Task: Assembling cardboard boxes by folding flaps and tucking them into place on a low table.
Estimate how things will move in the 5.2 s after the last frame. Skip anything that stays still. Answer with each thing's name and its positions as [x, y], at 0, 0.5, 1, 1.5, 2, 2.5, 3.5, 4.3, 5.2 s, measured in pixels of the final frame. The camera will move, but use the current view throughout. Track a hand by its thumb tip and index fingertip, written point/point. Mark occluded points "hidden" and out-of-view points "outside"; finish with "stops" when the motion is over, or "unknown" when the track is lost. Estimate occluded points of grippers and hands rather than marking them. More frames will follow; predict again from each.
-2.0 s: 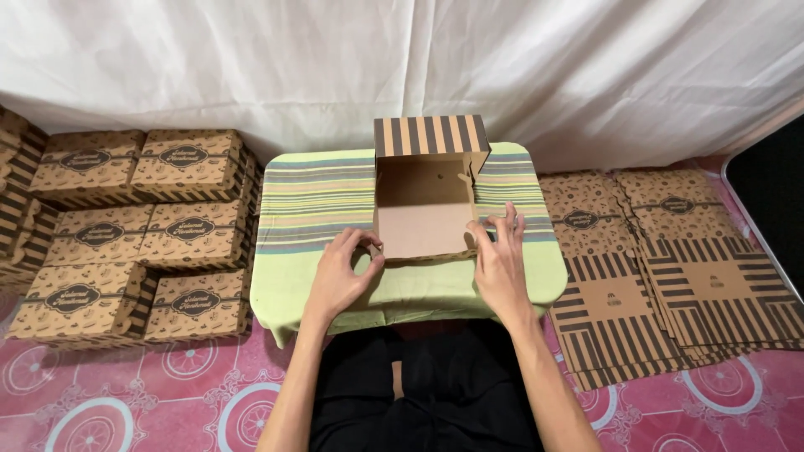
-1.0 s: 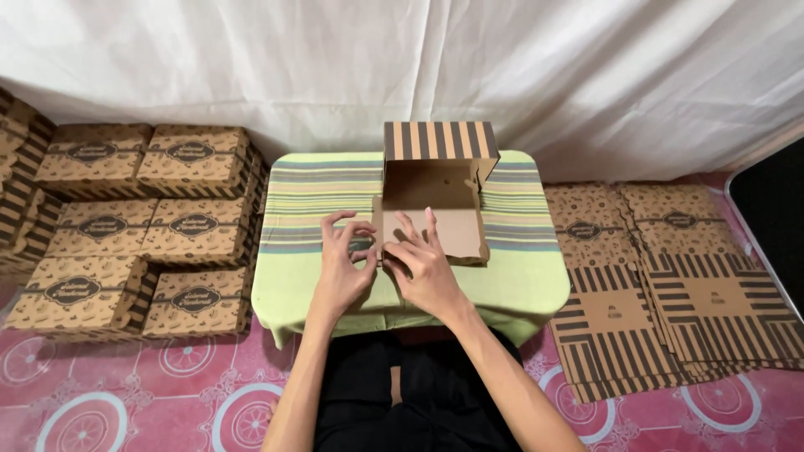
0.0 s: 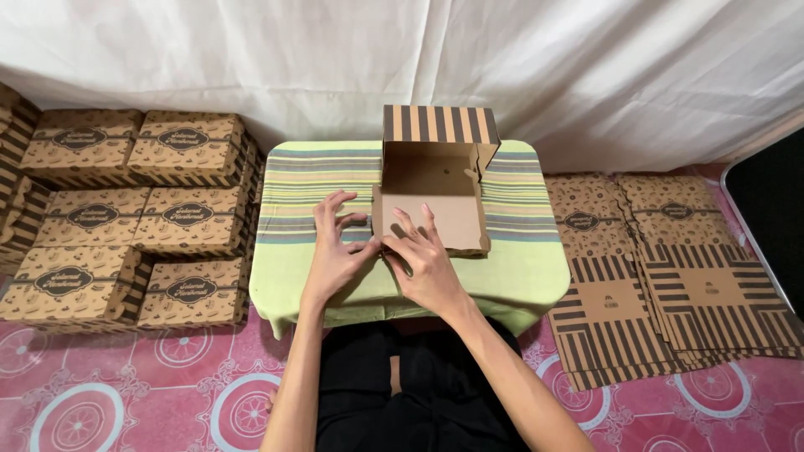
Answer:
left hand: [381, 241]/[357, 194] [383, 243]/[364, 197] [384, 244]/[366, 199] [382, 246]/[368, 200] [382, 245]/[367, 202] [390, 247]/[385, 234] [388, 253]/[383, 249] [476, 263]/[473, 252] [471, 257]/[478, 247]
right hand: [384, 253]/[379, 242] [386, 254]/[381, 242] [389, 255]/[381, 243] [390, 255]/[378, 245] [385, 247]/[385, 250] [385, 245]/[390, 247] [432, 233]/[427, 231] [484, 245]/[473, 240] [476, 254]/[474, 244]

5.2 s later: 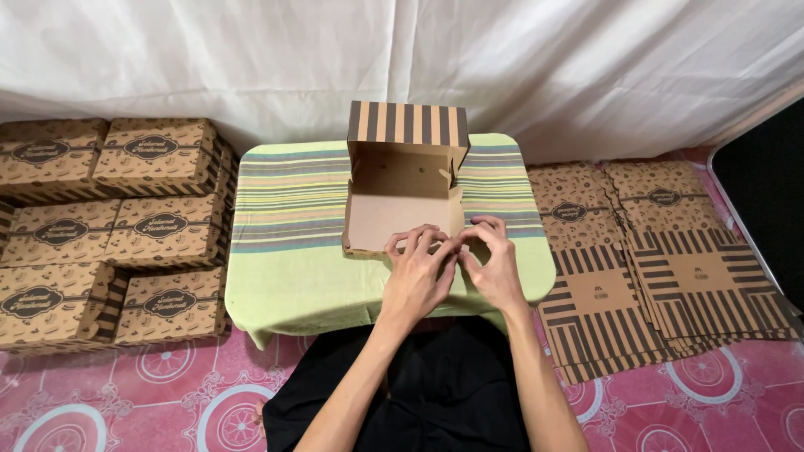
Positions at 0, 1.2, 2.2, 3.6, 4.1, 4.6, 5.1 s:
left hand: [453, 258]/[459, 247] [454, 255]/[458, 252] [453, 252]/[449, 242] [440, 239]/[446, 243] [445, 241]/[444, 248] [441, 246]/[448, 248] [443, 249]/[442, 251]

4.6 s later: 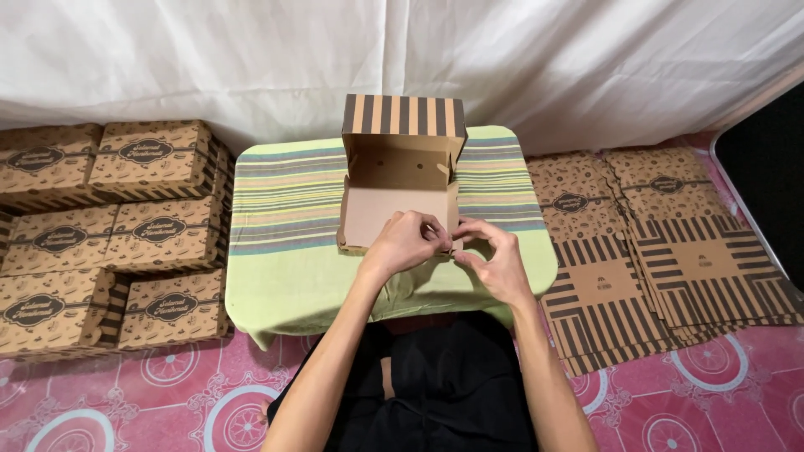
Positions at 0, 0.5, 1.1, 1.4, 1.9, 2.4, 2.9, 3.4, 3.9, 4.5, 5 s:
printed cardboard box with striped sides: [400, 176] [400, 178] [398, 182] [403, 178] [412, 181] [428, 188] [425, 168] [406, 192] [409, 193] [410, 196] [413, 204]
left hand: [438, 244]/[445, 246] [441, 247]/[440, 249] [434, 246]/[432, 249] [394, 228]/[395, 221] [394, 263]/[389, 265] [410, 265]/[402, 231] [356, 220]/[323, 178] [366, 232]/[341, 193] [369, 233]/[350, 189] [367, 232]/[352, 188] [365, 226]/[344, 186]
right hand: [451, 255]/[452, 235] [448, 247]/[446, 239] [450, 250]/[446, 249] [450, 249]/[447, 255] [474, 231]/[503, 190] [505, 224]/[514, 215] [530, 138]/[495, 84] [487, 157]/[442, 132] [476, 161]/[468, 140] [468, 169]/[468, 147] [471, 212]/[469, 155]

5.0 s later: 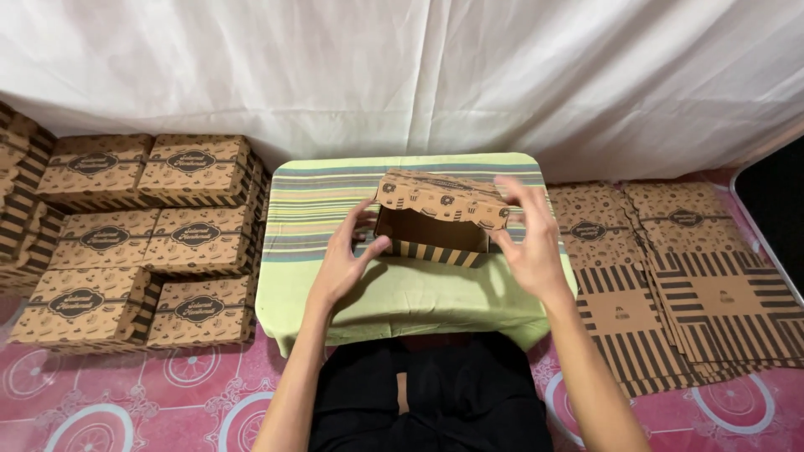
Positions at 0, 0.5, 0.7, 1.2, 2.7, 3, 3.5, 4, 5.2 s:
printed cardboard box with striped sides: [438, 218] [440, 208] [440, 209] [439, 211] [438, 216] [438, 221] [435, 223] [423, 226] [277, 234]
left hand: [392, 237]/[373, 199] [380, 193]/[368, 164] [385, 196]/[377, 165] [368, 193]/[373, 184] [376, 233]/[378, 198] [394, 264]/[394, 233] [393, 268]/[396, 241] [434, 221]/[432, 191] [318, 290]/[224, 281]
right hand: [493, 229]/[494, 175] [498, 180]/[493, 167] [493, 175]/[483, 172] [488, 188]/[483, 177] [510, 241]/[493, 198] [495, 254]/[489, 223] [487, 259]/[486, 233] [439, 214]/[432, 179] [411, 283]/[419, 231]

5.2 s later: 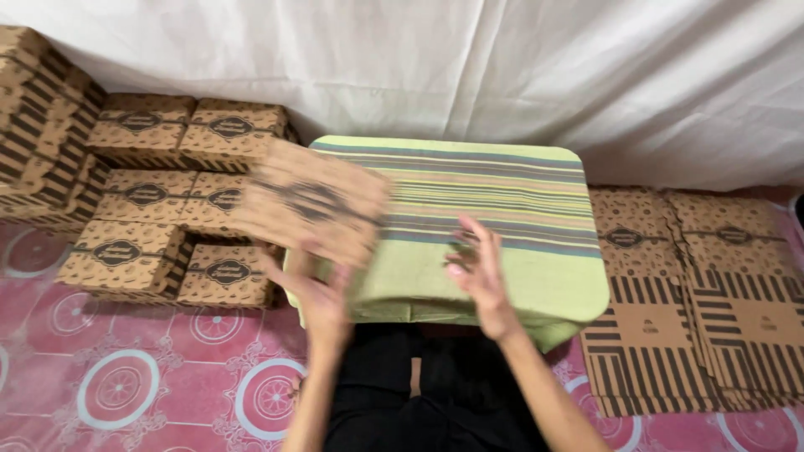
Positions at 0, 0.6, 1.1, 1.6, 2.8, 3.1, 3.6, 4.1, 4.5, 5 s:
printed cardboard box with striped sides: [314, 203] [201, 125] [205, 114] stops
flat die-cut cardboard box blank: [638, 290] [638, 290] [638, 290] [638, 290] [638, 286] [636, 286] [641, 287] [641, 287] [708, 289] [760, 271]
left hand: [350, 263]/[259, 244] [242, 146]/[195, 134] [243, 130]/[203, 121] [244, 138]/[175, 130] [348, 201]/[335, 184] [347, 202]/[334, 185] [348, 202]/[333, 187] [347, 202]/[331, 185] [344, 207]/[330, 184] [342, 206]/[328, 184]
right hand: [444, 267]/[456, 215] [526, 261]/[524, 245] [527, 258]/[525, 245] [524, 263]/[525, 248] [576, 325]/[599, 297] [576, 325]/[597, 293] [618, 322]/[618, 309] [620, 330]/[627, 331] [759, 331]/[763, 295] outside

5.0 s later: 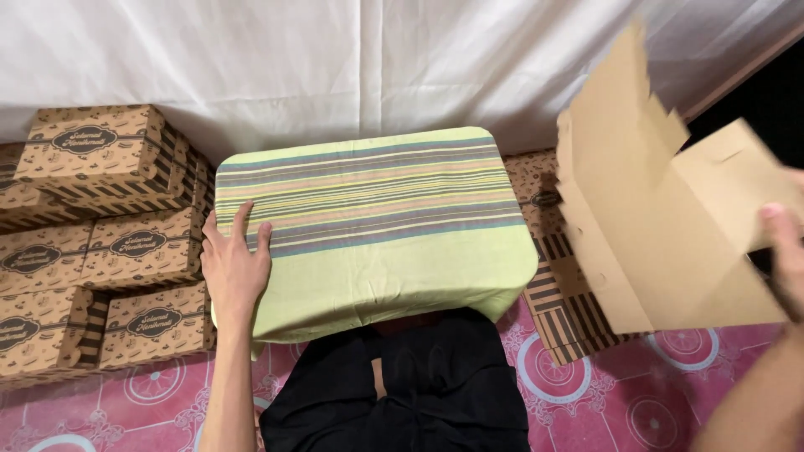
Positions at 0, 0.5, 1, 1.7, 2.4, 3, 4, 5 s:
flat die-cut cardboard box blank: [660, 207] [455, 195] [392, 232] [383, 222] stops
left hand: [267, 223]/[248, 203] [270, 223]/[250, 200] [291, 250]/[283, 245] [383, 265]/[378, 243] [420, 273]/[404, 232] [419, 275]/[410, 235] [411, 296]/[379, 256] [393, 346]/[403, 314]
right hand: [772, 212]/[774, 178] [574, 177]/[588, 143] [482, 240]/[496, 220] [432, 255]/[414, 234] [432, 304]/[431, 259] [428, 272]/[417, 235] [412, 242]/[406, 208] [444, 331]/[428, 300]

